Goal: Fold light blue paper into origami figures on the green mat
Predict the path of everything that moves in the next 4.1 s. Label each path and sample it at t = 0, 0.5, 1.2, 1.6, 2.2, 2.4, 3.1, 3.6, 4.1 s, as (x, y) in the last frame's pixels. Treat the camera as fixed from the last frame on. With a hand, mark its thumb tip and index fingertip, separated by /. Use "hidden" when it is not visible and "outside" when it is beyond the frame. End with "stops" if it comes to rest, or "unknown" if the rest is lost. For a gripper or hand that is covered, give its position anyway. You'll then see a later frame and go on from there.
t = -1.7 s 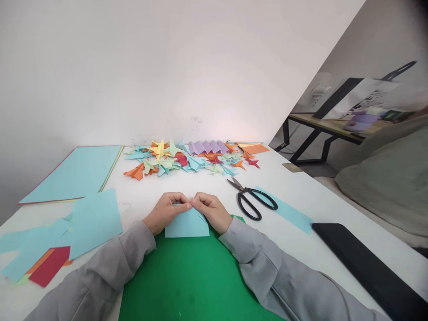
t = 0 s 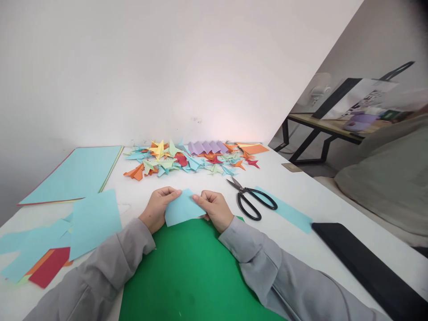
small folded light blue paper: (183, 209) (188, 200) (193, 195) stops
left hand: (184, 191)/(178, 196) (183, 189)/(180, 192) (183, 193)/(181, 192) (183, 194)/(183, 192) (181, 191)/(179, 190) (181, 191)/(179, 191) (184, 198)/(184, 190) (183, 190)/(181, 195) (182, 190)/(183, 195)
right hand: (192, 195)/(205, 207) (202, 187)/(201, 194) (197, 198)/(193, 191) (198, 197)/(194, 189) (199, 199)/(194, 192) (199, 196)/(196, 196) (202, 195)/(196, 192) (189, 201)/(192, 204) (188, 202)/(191, 210)

